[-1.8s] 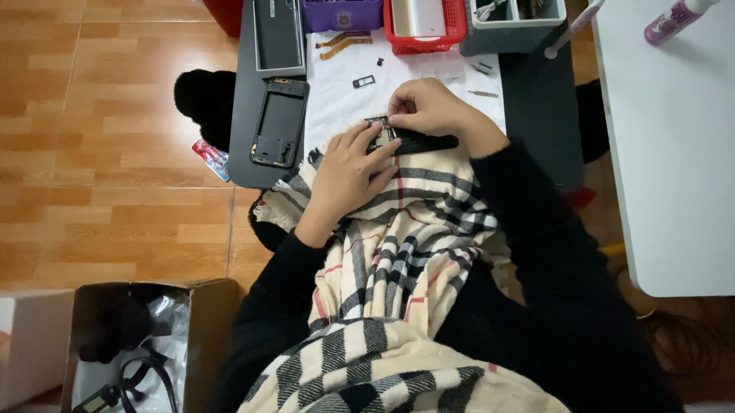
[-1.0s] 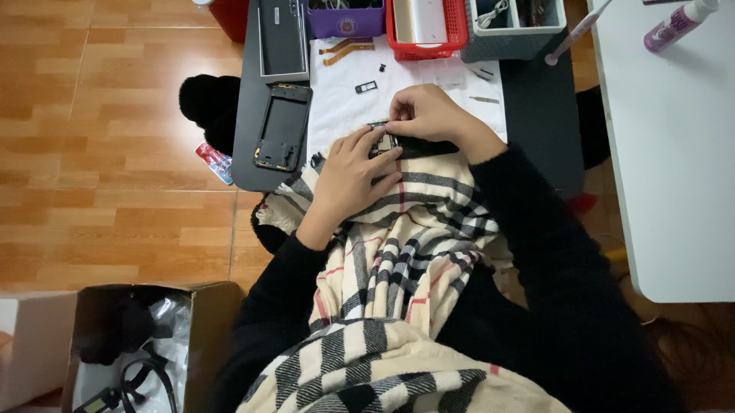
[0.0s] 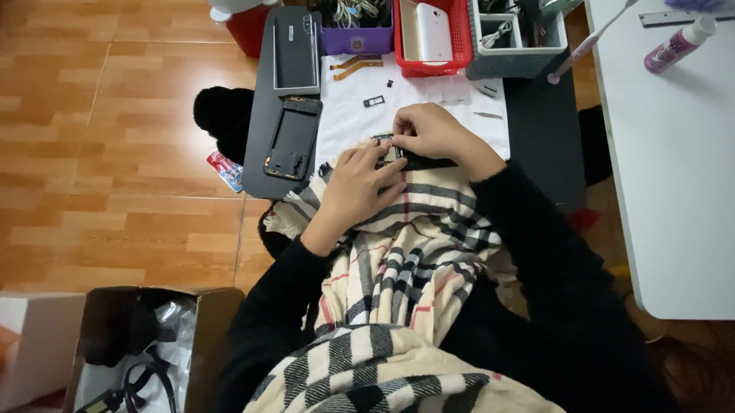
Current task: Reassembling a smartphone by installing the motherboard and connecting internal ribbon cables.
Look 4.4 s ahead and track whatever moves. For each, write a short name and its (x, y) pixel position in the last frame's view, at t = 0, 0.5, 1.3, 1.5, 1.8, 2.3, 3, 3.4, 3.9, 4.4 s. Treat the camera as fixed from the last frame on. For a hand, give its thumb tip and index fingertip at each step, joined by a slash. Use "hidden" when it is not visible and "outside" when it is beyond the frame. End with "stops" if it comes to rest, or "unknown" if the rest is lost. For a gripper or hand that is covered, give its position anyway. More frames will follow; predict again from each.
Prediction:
narrow orange ribbon cable: (356, 67) (356, 67) (356, 67) (356, 67) (356, 67) (356, 67) (356, 67) (356, 67) (358, 66) (369, 79)
left hand: (405, 186)/(406, 160) (403, 186)/(404, 161) (402, 185)/(403, 161) (404, 185)/(403, 162) (404, 186)/(404, 162) (405, 185)/(405, 162) (402, 187)/(404, 161) (354, 154)/(361, 132) (327, 81)/(334, 82) (342, 86)/(342, 94)
right hand: (392, 141)/(401, 137) (396, 137)/(399, 134) (394, 137)/(399, 133) (394, 138)/(399, 134) (394, 139)/(398, 136) (394, 142)/(397, 138) (391, 140)/(396, 134) (393, 135)/(398, 130) (396, 134)/(400, 133) (398, 105)/(395, 110)

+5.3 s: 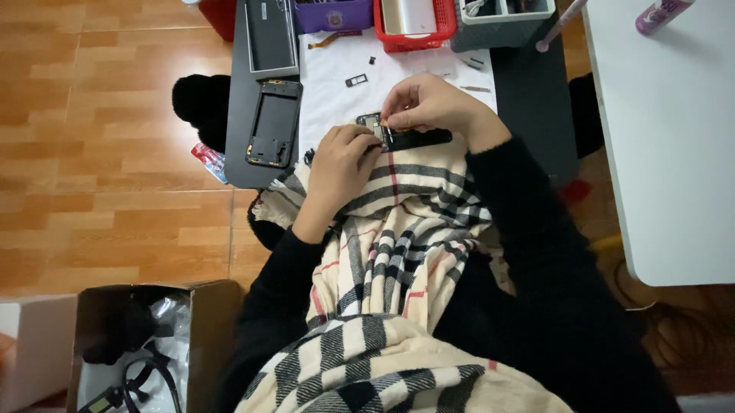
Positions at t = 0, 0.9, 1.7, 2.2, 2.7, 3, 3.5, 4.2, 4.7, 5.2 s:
right hand: (385, 124)/(382, 123) (388, 136)/(390, 133) (409, 113)/(406, 107) (434, 104)/(434, 101) (432, 115)/(430, 105) (431, 115)/(430, 106) (431, 118)/(433, 109) (431, 117)/(432, 114) (432, 123)/(431, 113) (431, 123)/(432, 112)

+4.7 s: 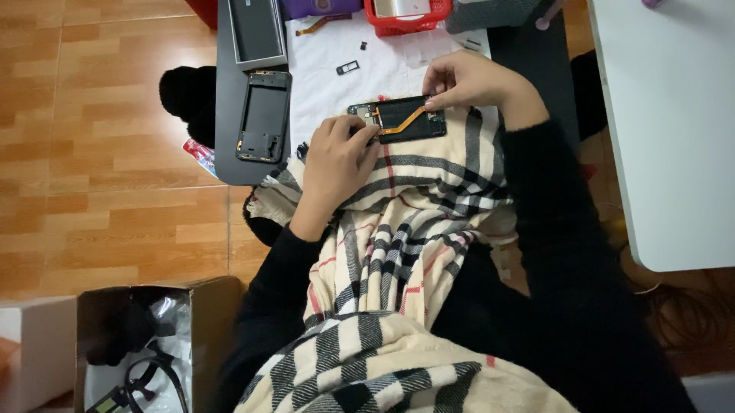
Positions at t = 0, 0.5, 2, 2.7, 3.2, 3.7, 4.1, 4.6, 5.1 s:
narrow orange ribbon cable: (407, 122) (406, 122) (426, 107) (425, 108) (420, 107) (421, 109) (400, 128) stops
left hand: (376, 140)/(375, 130) (377, 141)/(377, 129) (411, 111)/(411, 118) (411, 110)/(410, 118) (413, 115)/(412, 110) (413, 115)/(412, 111) (386, 111)/(391, 103) (368, 146)/(370, 140) (366, 149)/(369, 142)
right hand: (427, 109)/(426, 99) (426, 109)/(426, 97) (429, 98)/(427, 98) (425, 102)/(426, 99) (419, 106)/(423, 95) (423, 105)/(423, 98) (427, 93)/(424, 88) (383, 141)/(375, 133) (382, 138)/(379, 138)

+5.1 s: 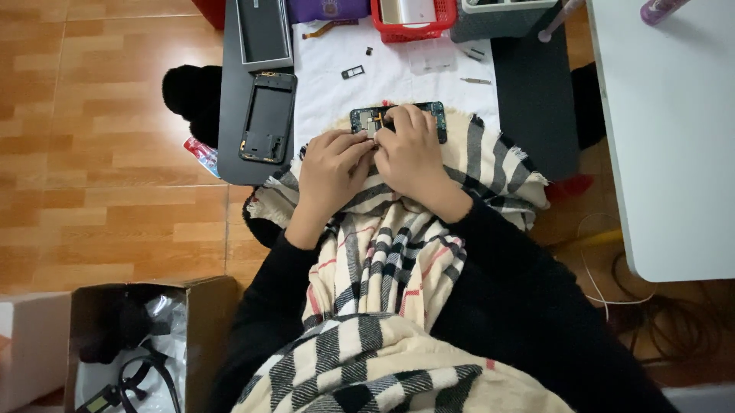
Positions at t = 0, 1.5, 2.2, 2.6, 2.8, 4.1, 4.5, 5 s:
wide orange ribbon cable: (328, 25) (415, 109) (389, 122) (382, 127) (391, 118) (381, 127) (405, 121) (407, 120)
left hand: (369, 152)/(373, 145) (400, 123)/(411, 119) (364, 143)/(364, 130) (366, 146)/(363, 130) (363, 148)/(361, 133) (382, 156)/(376, 126) (386, 155)/(367, 134) (383, 158)/(374, 129)
right hand: (385, 141)/(382, 141) (427, 106)/(415, 99) (389, 106)/(396, 118) (382, 119)/(390, 121) (382, 99)/(392, 107) (390, 129)/(388, 131) (436, 87)/(428, 82) (434, 102)/(432, 97)

